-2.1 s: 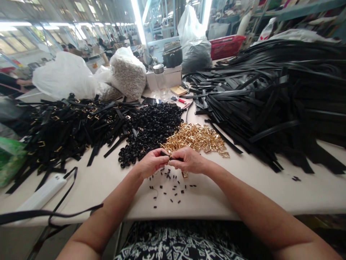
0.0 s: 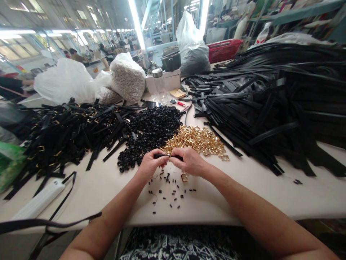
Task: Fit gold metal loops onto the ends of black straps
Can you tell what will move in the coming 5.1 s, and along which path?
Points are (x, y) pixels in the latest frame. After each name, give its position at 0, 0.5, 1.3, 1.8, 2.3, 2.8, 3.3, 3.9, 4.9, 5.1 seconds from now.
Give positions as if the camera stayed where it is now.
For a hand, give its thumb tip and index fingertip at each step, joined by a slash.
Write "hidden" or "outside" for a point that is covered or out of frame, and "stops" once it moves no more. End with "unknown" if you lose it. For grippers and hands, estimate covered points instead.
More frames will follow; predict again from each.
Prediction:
black strap with gold loop: (169, 157) (172, 152) (169, 164) (169, 148) (168, 136) (154, 149) (160, 143) (163, 141) (163, 140) (163, 143)
left hand: (168, 157)/(165, 158) (164, 154)/(168, 152) (170, 164)/(170, 165) (168, 156)/(169, 156) (170, 158)/(170, 161) (161, 153)/(168, 152) (137, 141)/(140, 144) (144, 159)/(144, 158) (160, 148)/(157, 151) (161, 150)/(160, 152)
right hand: (172, 159)/(173, 163) (175, 152)/(177, 157) (172, 156)/(173, 157) (165, 159)/(166, 159) (169, 152)/(166, 155) (165, 158)/(168, 166) (171, 151)/(175, 161) (172, 149)/(175, 158) (170, 150)/(172, 158) (169, 153)/(172, 160)

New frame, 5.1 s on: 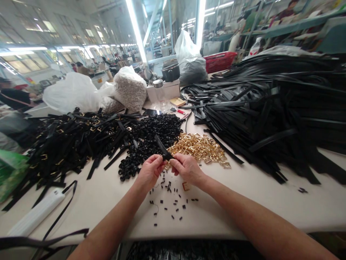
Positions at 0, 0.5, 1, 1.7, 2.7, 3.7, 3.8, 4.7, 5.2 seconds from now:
black strap with gold loop: (164, 151) (163, 154) (164, 154) (165, 152) (156, 158) (155, 159) (156, 159) (154, 161) (157, 157)
left hand: (163, 158)/(161, 160) (164, 160)/(162, 157) (168, 163)/(166, 161) (163, 157)/(163, 156) (166, 160)/(171, 157) (163, 160)/(166, 159) (164, 161)/(166, 159) (168, 164)/(170, 159) (166, 163)/(168, 160)

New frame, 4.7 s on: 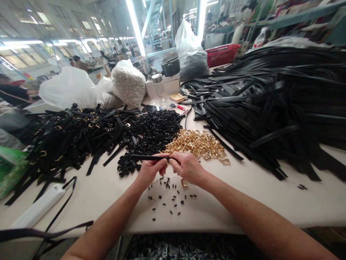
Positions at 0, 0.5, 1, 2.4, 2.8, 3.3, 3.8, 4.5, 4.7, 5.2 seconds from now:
black strap with gold loop: (153, 157) (156, 153) (156, 156) (156, 159) (147, 149) (104, 134) hidden hidden hidden hidden
plain black strap: hidden hidden hidden hidden hidden hidden hidden (213, 131) (212, 131) (196, 135)
left hand: (167, 160)/(169, 155) (165, 160)/(167, 156) (167, 160)/(167, 155) (168, 162)/(169, 159) (153, 149)/(154, 148) (101, 137)/(100, 138) (70, 121)/(71, 118) (165, 162)/(166, 157) (166, 163)/(169, 159) (167, 159)/(167, 154)
right hand: (170, 160)/(169, 165) (172, 159)/(174, 166) (172, 158)/(176, 164) (170, 162)/(174, 168) (172, 153)/(167, 153) unknown

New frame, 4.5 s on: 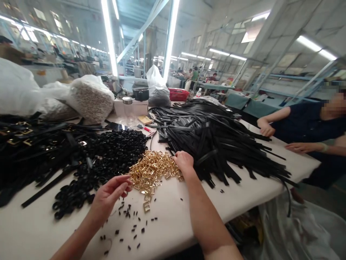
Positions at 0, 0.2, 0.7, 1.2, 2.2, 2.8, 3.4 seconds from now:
plain black strap: (172, 152) (171, 152) (159, 155) (138, 179) (140, 178) (138, 181) (137, 183)
left hand: (128, 185)/(129, 179) (129, 186)/(132, 181) (130, 181)/(131, 175) (128, 180)/(128, 174) (133, 188)/(133, 188) (128, 186)/(129, 186) (132, 187)/(132, 183)
right hand: (175, 157)/(176, 158) (175, 157)/(175, 158) (164, 156)/(162, 159) (140, 181)/(137, 182) (141, 174)/(141, 159) (138, 185)/(137, 183) (136, 185)/(138, 187)

